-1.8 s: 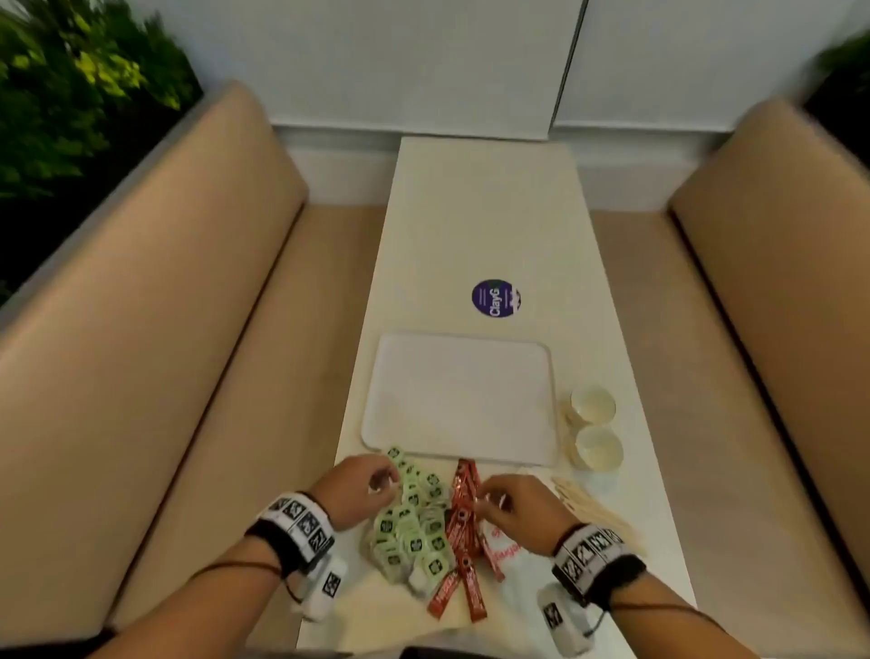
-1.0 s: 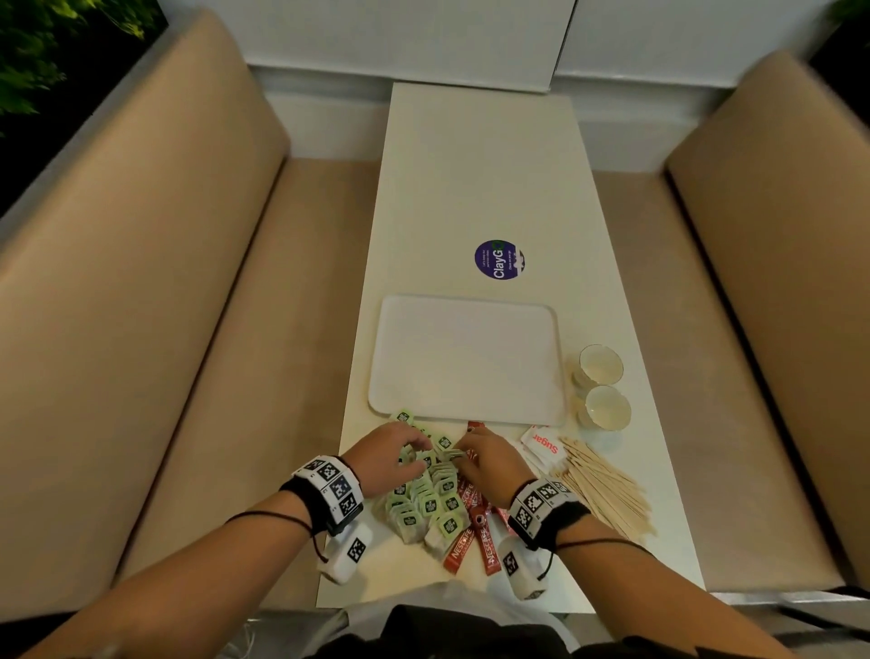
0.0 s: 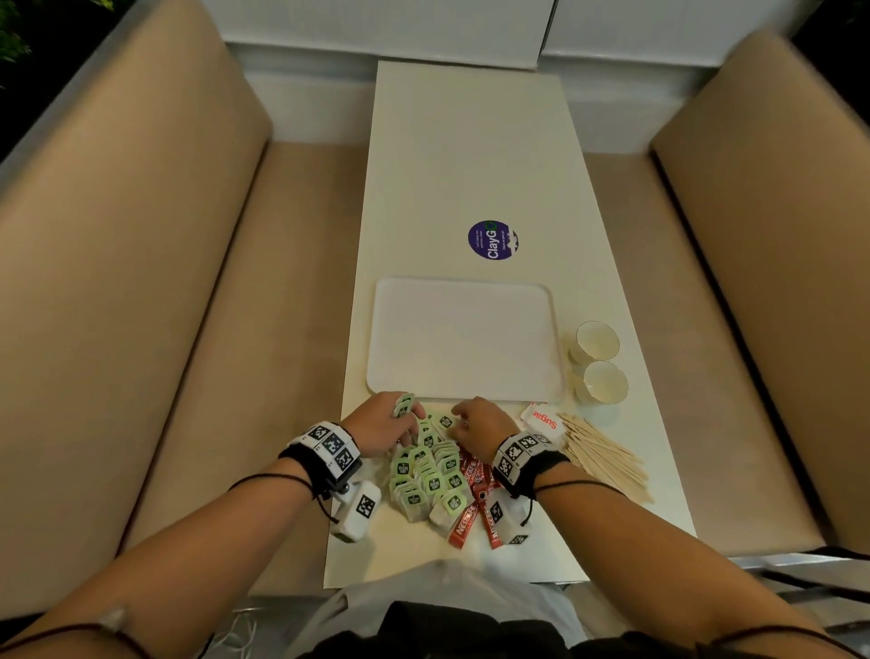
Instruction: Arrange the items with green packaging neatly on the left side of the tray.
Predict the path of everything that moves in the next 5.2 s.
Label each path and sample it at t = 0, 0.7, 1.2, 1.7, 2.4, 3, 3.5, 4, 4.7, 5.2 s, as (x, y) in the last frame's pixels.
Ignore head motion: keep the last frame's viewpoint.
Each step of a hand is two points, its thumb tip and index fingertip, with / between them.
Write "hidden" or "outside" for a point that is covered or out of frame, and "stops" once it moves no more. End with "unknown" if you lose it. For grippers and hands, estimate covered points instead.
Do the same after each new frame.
green tea bag: (446, 423) (447, 390) (412, 334) (398, 295) (387, 281) stops
green tea bag: (404, 405) (405, 376) (385, 321) (365, 305) (357, 309) (355, 300) (373, 289) (399, 276) stops
left hand: (409, 417)/(420, 418) (437, 384)/(430, 379) (409, 321)/(406, 323) (381, 302)/(380, 307) (369, 313)/(369, 311) (373, 295)/(368, 303) (379, 298)/(385, 285) (384, 289)/(377, 276) (384, 288)/(373, 280) (389, 288)/(375, 270)
right hand: (449, 426)/(452, 410) (439, 392)/(444, 390) (420, 336)/(418, 341) (403, 298)/(407, 311) (395, 282)/(395, 293) (393, 275)/(391, 285) (387, 290)/(386, 293) (404, 278)/(402, 282) (408, 276)/(414, 277) (393, 274)/(395, 276)

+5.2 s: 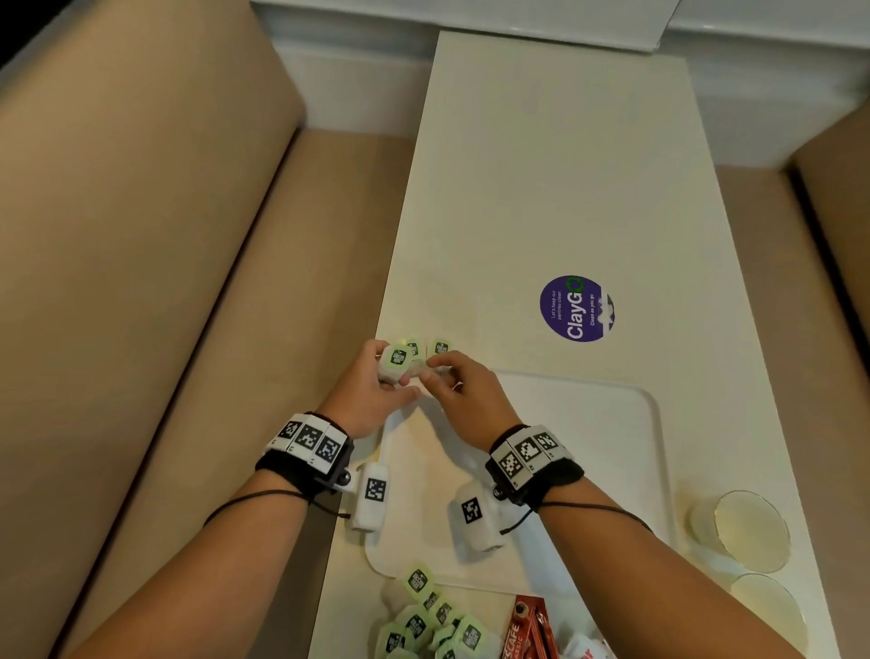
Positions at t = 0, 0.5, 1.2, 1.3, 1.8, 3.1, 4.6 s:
green tea bag: (396, 360) (444, 357) (465, 357) stops
left hand: (416, 388)/(399, 355) (427, 368)/(424, 374) (413, 370)/(420, 361) (412, 367)/(422, 362) (409, 370)/(423, 365) (420, 597)/(414, 566) (447, 598)/(454, 606)
right hand: (424, 371)/(427, 369) (445, 364)/(446, 372) (472, 365)/(476, 369) (470, 364)/(478, 365) (473, 363)/(485, 353) (472, 646)/(465, 601) (493, 630)/(483, 624)

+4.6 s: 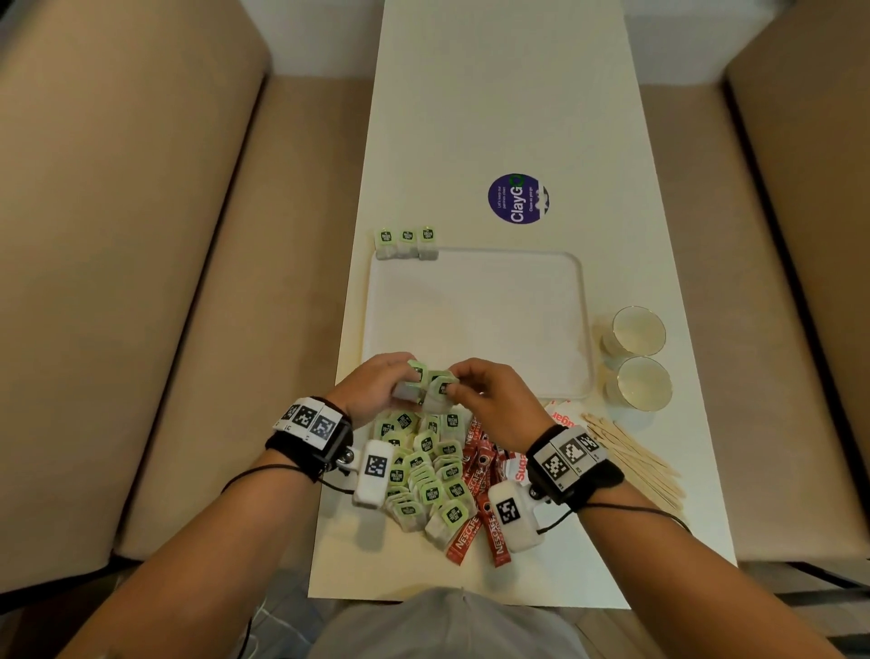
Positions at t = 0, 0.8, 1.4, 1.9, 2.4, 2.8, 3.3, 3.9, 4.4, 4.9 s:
green tea bag: (440, 391) (415, 338) (412, 260) (384, 250) stops
green tea bag: hidden (392, 327) (370, 290) (363, 279) (367, 269) (383, 263) (409, 254) (407, 247) stops
green tea bag: hidden (368, 326) (343, 284) (335, 274) (341, 267) (354, 259) (359, 258) (364, 259) (388, 257) (403, 243)
left hand: (418, 373)/(424, 380) (406, 340)/(402, 329) (367, 287)/(368, 289) (360, 275)/(360, 274) (363, 267)/(364, 266) (379, 262)/(379, 258) (384, 261)/(380, 257) (383, 281)/(378, 252) (401, 281)/(398, 243) (405, 262)/(402, 257)
right hand: (450, 386)/(443, 384) (423, 351)/(422, 357) (414, 268)/(417, 276) (388, 256)/(389, 271) (388, 257)/(391, 270) (391, 267)/(388, 271) (414, 259)/(413, 266) (406, 253)/(418, 261) (394, 258)/(396, 267) (410, 257)/(409, 263)

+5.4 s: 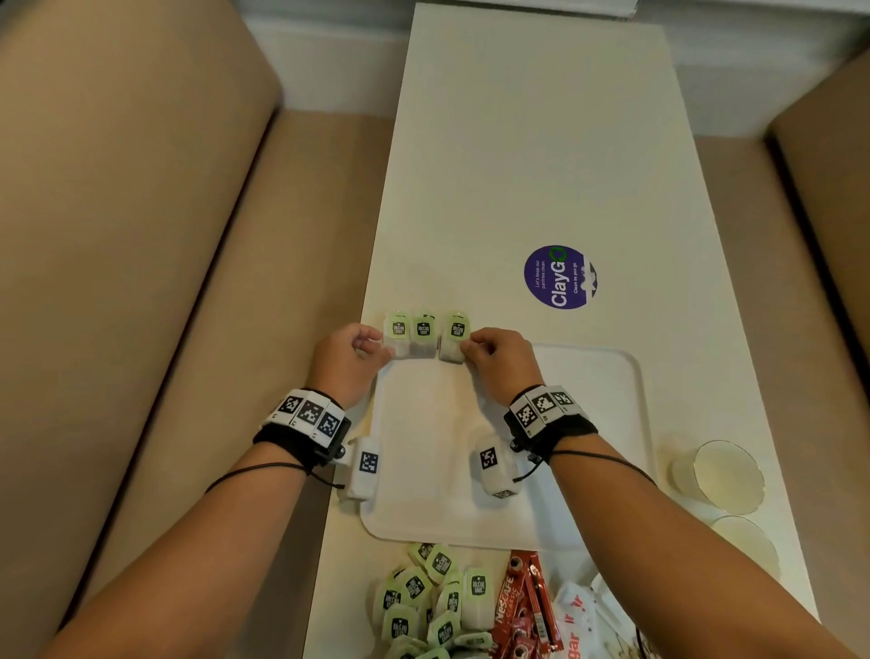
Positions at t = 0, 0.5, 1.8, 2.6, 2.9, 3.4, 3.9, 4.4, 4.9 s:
left hand: (390, 348)/(380, 339) (387, 355)/(387, 349) (387, 349)/(378, 328) (410, 592)/(406, 577) (405, 616)/(413, 577) (418, 597)/(410, 597) (423, 590)/(421, 589) (419, 614)/(450, 560) (433, 609)/(426, 559)
right hand: (467, 343)/(463, 348) (450, 352)/(469, 329) (457, 335)/(474, 324) (443, 591)/(434, 563) (455, 614)/(445, 581) (470, 606)/(470, 597) (462, 599)/(452, 595) (496, 589)/(499, 566) (497, 606)/(509, 589)

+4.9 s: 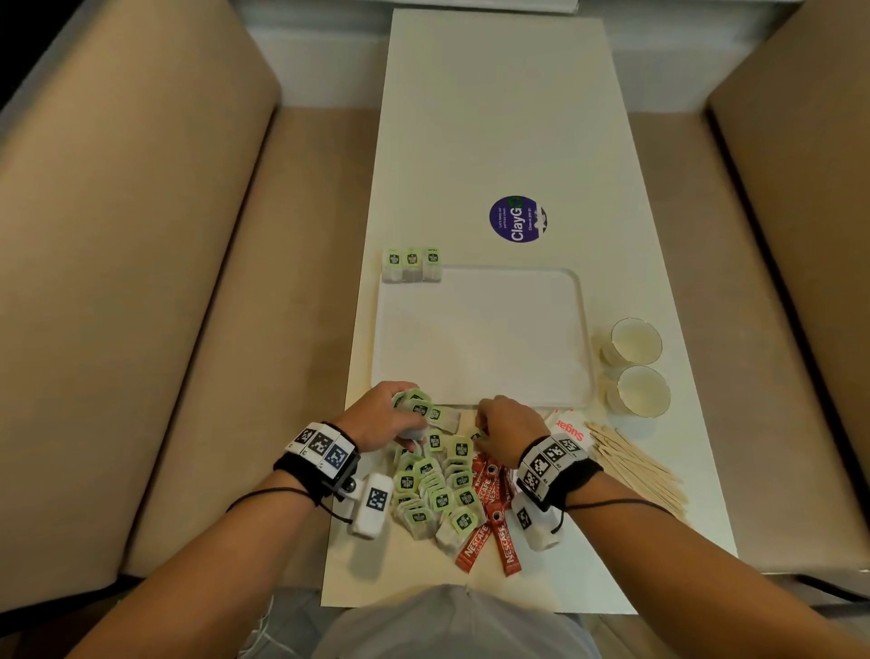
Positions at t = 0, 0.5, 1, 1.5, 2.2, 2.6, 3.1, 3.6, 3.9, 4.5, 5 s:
green tea bag: (478, 438) (467, 404) (441, 365) (429, 340) (413, 305) (397, 271) (388, 266) stops
green tea bag: hidden hidden hidden hidden hidden (364, 302) (372, 301) (381, 297) (392, 292) (416, 273) (412, 270)
green tea bag: hidden hidden hidden hidden hidden hidden (358, 293) (363, 292) (374, 292) (381, 287) (381, 278)
left hand: (426, 422)/(420, 402) (426, 406)/(428, 397) (429, 368)/(445, 361) (421, 344)/(421, 347) (389, 313)/(393, 309) (365, 314)/(376, 295) (368, 299)/(378, 297) (375, 299)/(380, 291) (388, 299)/(390, 293) (386, 290)/(394, 292) (385, 281)/(391, 288)
right hand: (473, 438)/(482, 427) (473, 398)/(470, 392) (448, 354)/(433, 345) (438, 336)/(437, 326) (424, 321)/(423, 326) (407, 284)/(405, 287) (397, 277)/(399, 284) (392, 283)/(387, 296) (398, 295)/(399, 297) (424, 281)/(422, 286) (419, 277)/(422, 285)

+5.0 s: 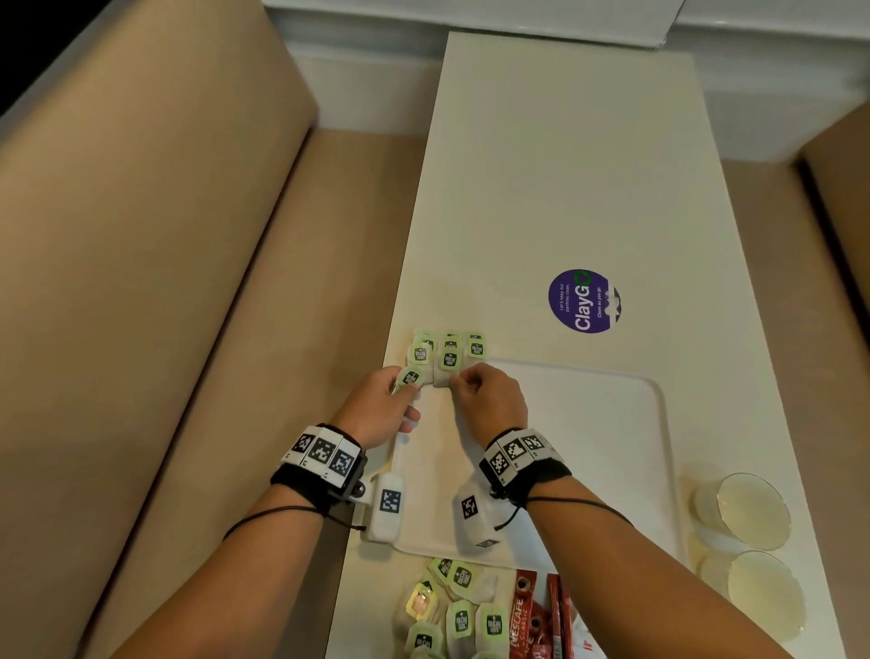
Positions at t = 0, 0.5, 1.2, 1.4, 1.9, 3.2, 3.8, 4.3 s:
green tea bag: (409, 379) (415, 381) (461, 376) (474, 374) (473, 369) stops
green tea bag: hidden hidden (408, 393) (413, 396) (412, 398) (425, 390) (421, 373) (421, 373)
left hand: (413, 382)/(420, 389) (422, 389)/(426, 388) (434, 396)/(437, 390) (426, 404)/(433, 397) (420, 394)/(434, 397) (429, 392)/(425, 392) (397, 380)/(394, 368) (405, 375)/(403, 357)
right hand: (456, 374)/(459, 382) (447, 377)/(449, 396) (466, 388)/(464, 396) (482, 384)/(479, 391) (477, 378)/(482, 382) (437, 403)/(435, 402) (431, 385)/(427, 396) (483, 371)/(499, 359)

